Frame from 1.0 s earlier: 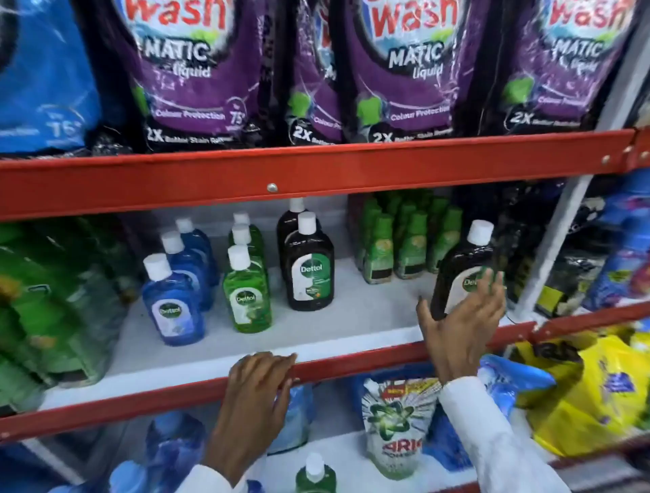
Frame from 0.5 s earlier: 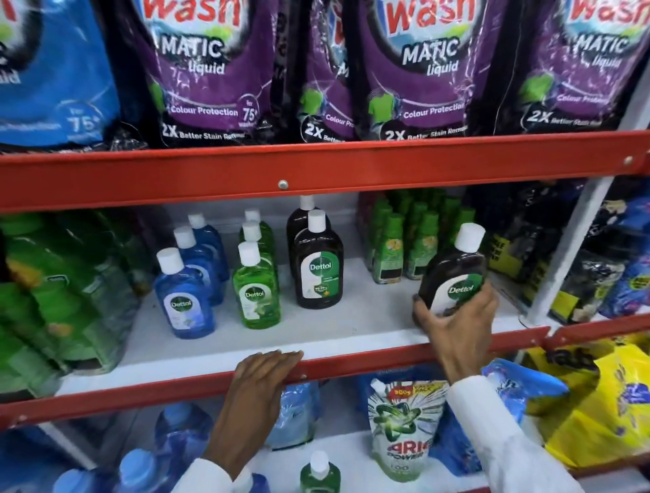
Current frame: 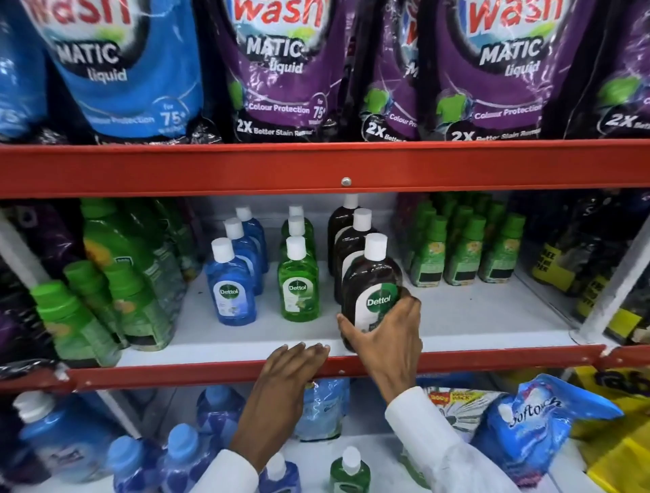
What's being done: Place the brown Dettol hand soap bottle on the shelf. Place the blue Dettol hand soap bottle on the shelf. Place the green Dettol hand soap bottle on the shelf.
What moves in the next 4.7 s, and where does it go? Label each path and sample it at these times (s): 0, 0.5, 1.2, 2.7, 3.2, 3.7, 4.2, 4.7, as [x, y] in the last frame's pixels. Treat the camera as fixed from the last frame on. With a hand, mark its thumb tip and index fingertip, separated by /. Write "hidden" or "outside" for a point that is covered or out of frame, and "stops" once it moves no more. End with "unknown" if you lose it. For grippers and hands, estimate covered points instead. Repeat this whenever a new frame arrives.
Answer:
blue Dettol bottle: [278, 478] [278, 478] [270, 477] [211, 317] stops
green Dettol bottle: [350, 474] [350, 474] [350, 474] [350, 474] [341, 479] [286, 348] [291, 313] [290, 309]
left hand: [294, 400]/[329, 354] [259, 374]/[272, 345] [206, 398]/[226, 353] [195, 397]/[194, 356] [197, 399]/[197, 362] [193, 399]/[195, 362] [190, 402]/[195, 360] [190, 392]/[192, 356]
right hand: [337, 316]/[394, 298] [337, 356]/[384, 321] [269, 492]/[264, 457] [282, 380]/[275, 365] [343, 488]/[330, 459] [290, 359]/[292, 306] [285, 317]/[292, 283] [271, 293]/[268, 248]

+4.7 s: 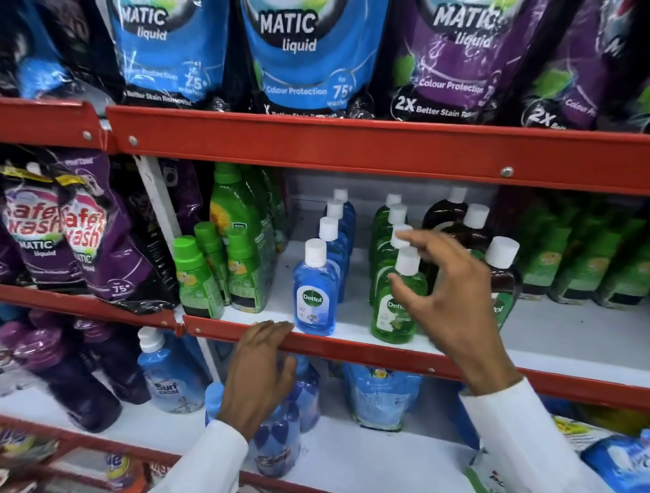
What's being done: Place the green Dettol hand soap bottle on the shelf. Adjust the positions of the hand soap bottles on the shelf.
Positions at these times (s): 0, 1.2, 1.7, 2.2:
left hand: [289, 357]/[291, 325] [298, 314]/[292, 295] [381, 327]/[374, 303] [377, 324]/[379, 310]
right hand: [392, 278]/[397, 233] [336, 329]/[344, 308] [407, 330]/[415, 309] [409, 324]/[412, 311]

